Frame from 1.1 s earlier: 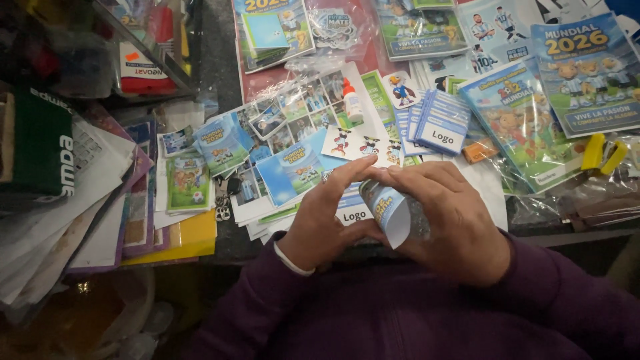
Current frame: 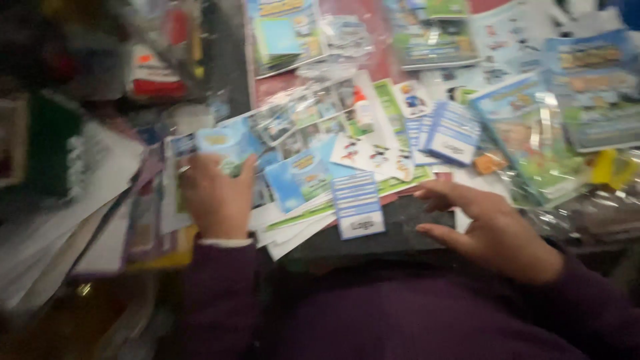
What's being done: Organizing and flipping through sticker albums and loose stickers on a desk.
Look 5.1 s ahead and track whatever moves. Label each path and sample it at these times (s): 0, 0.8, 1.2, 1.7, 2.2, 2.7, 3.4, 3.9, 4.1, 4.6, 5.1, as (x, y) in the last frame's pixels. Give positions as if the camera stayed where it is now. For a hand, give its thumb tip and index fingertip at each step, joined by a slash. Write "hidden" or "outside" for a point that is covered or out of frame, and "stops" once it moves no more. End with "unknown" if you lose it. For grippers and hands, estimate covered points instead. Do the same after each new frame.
white cartoon mascot sticker sheet: (372, 157) (372, 157) (372, 157) (372, 157) (379, 162) (397, 189) (457, 134) (529, 88) (578, 31) (439, 123) (400, 105)
left hand: (254, 163)/(217, 162) (319, 193)/(287, 171) (389, 206)/(380, 184) (369, 197)/(361, 184) (365, 182)/(355, 162) (363, 182)/(370, 171) (368, 168)/(371, 153) (380, 181)/(371, 179) (382, 184)/(368, 187) stops
right hand: (427, 232)/(423, 184) (503, 198)/(507, 189) (451, 173)/(464, 150) (416, 172)/(449, 138) (423, 165)/(452, 153) (433, 153)/(431, 139) (474, 129)/(471, 113) (548, 84)/(553, 75) (599, 29)/(613, 14) (450, 109)/(454, 105) (411, 97)/(418, 93)

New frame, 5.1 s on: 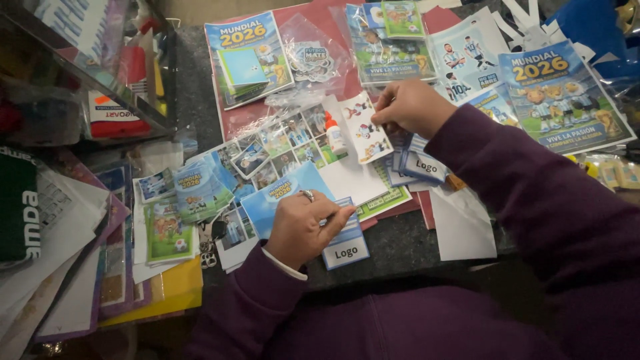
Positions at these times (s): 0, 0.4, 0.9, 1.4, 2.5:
white cartoon mascot sticker sheet: (365, 127) (364, 141) stops
left hand: (352, 212)/(340, 217) (350, 212)/(339, 217) (347, 206)/(339, 211) (336, 195)/(328, 203) (322, 180)/(318, 191)
right hand: (374, 120)/(381, 116) (379, 112)/(395, 106) (528, 151)/(532, 140) outside outside

